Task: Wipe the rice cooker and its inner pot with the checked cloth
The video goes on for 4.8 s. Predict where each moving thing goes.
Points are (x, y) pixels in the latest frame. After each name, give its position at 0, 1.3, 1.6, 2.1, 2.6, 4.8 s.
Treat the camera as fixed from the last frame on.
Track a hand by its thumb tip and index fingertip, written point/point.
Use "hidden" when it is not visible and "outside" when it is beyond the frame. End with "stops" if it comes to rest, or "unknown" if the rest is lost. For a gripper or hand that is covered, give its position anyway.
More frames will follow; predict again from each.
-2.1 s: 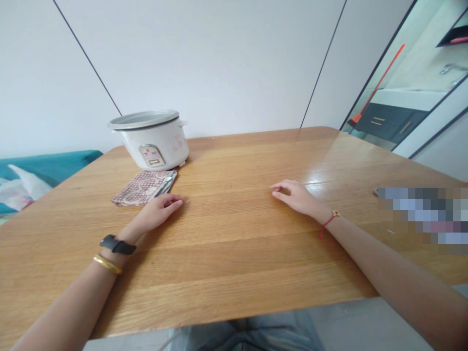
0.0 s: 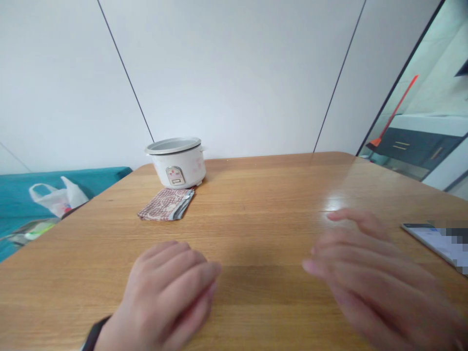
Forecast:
white rice cooker: (178, 167) (178, 167) (178, 167) (178, 167) (178, 167) (244, 159)
metal inner pot: (174, 146) (174, 146) (174, 146) (174, 146) (174, 146) (244, 139)
left hand: (203, 285)/(220, 279) (187, 213)/(185, 218) stops
right hand: (320, 274)/(306, 280) (289, 207)/(286, 216) (289, 208)/(286, 217) (288, 208)/(286, 217) (288, 208)/(286, 217) (274, 130)/(262, 143)

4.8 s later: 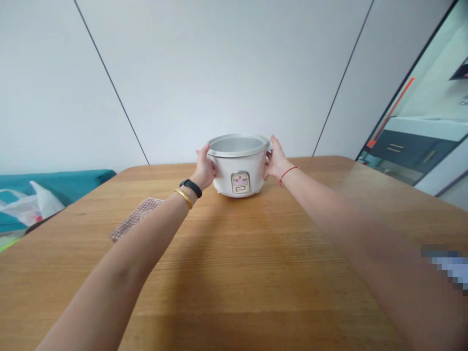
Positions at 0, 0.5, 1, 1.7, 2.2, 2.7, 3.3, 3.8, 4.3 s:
white rice cooker: (238, 174) (254, 178) stops
metal inner pot: (238, 146) (244, 148) (244, 148) (244, 148) (255, 145) (241, 166) (196, 233) (229, 316) (231, 307)
red checked cloth: (137, 218) (137, 218) (162, 223) (262, 246) (265, 238) (278, 217) (220, 265) (243, 306) hidden
right hand: (273, 136)/(259, 150) (279, 147)/(275, 152) (256, 231)/(252, 217) (266, 274)/(263, 229) (255, 261)/(252, 233) (284, 210)/(279, 210) (207, 285)/(219, 212) (202, 324)/(223, 226) unknown

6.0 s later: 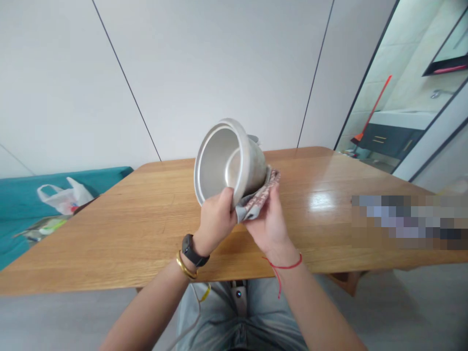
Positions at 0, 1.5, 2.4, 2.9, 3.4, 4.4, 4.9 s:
white rice cooker: (254, 139) (254, 139) hidden hidden hidden (236, 156) (234, 156)
metal inner pot: (230, 166) (237, 181) (242, 177) (232, 173) (223, 163) (283, 160) (298, 159)
red checked cloth: hidden (226, 202) (219, 180) (255, 152) (240, 213) (251, 231) (251, 231)
left hand: (236, 199)/(233, 205) (223, 193)/(214, 181) (215, 187)/(210, 178) (217, 196)/(206, 180) (206, 191)/(193, 176) (221, 137)/(218, 142) unknown

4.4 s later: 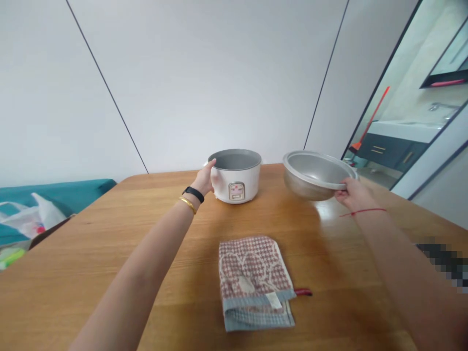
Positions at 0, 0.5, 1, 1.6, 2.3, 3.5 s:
white rice cooker: (235, 177) (233, 180) (230, 183) (244, 219) (240, 220) (251, 226)
metal inner pot: (294, 189) (309, 183) (314, 186) stops
red checked cloth: (254, 282) (254, 282) (245, 278) (240, 192) (281, 190) (216, 213)

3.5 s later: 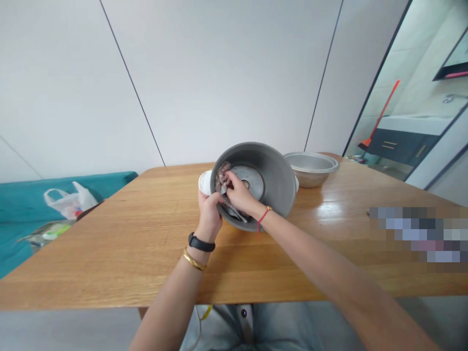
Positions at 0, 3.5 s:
red checked cloth: (226, 187) (325, 185)
left hand: (222, 197)/(216, 177) (245, 182)/(232, 181)
right hand: (226, 188)/(217, 178) (352, 165)/(307, 169)

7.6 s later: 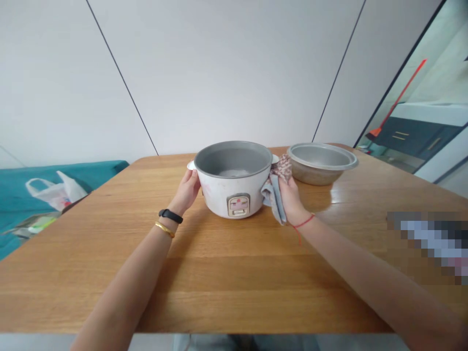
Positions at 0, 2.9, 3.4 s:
white rice cooker: (234, 181) (247, 180) (296, 156)
metal inner pot: (320, 163) (320, 163) (301, 133)
red checked cloth: (277, 189) (296, 214) (296, 214)
left hand: (199, 168)/(201, 162) (226, 175)/(223, 165) (247, 182)/(237, 170)
right hand: (271, 175)/(270, 174) (248, 198)/(264, 160) (298, 153)/(316, 145)

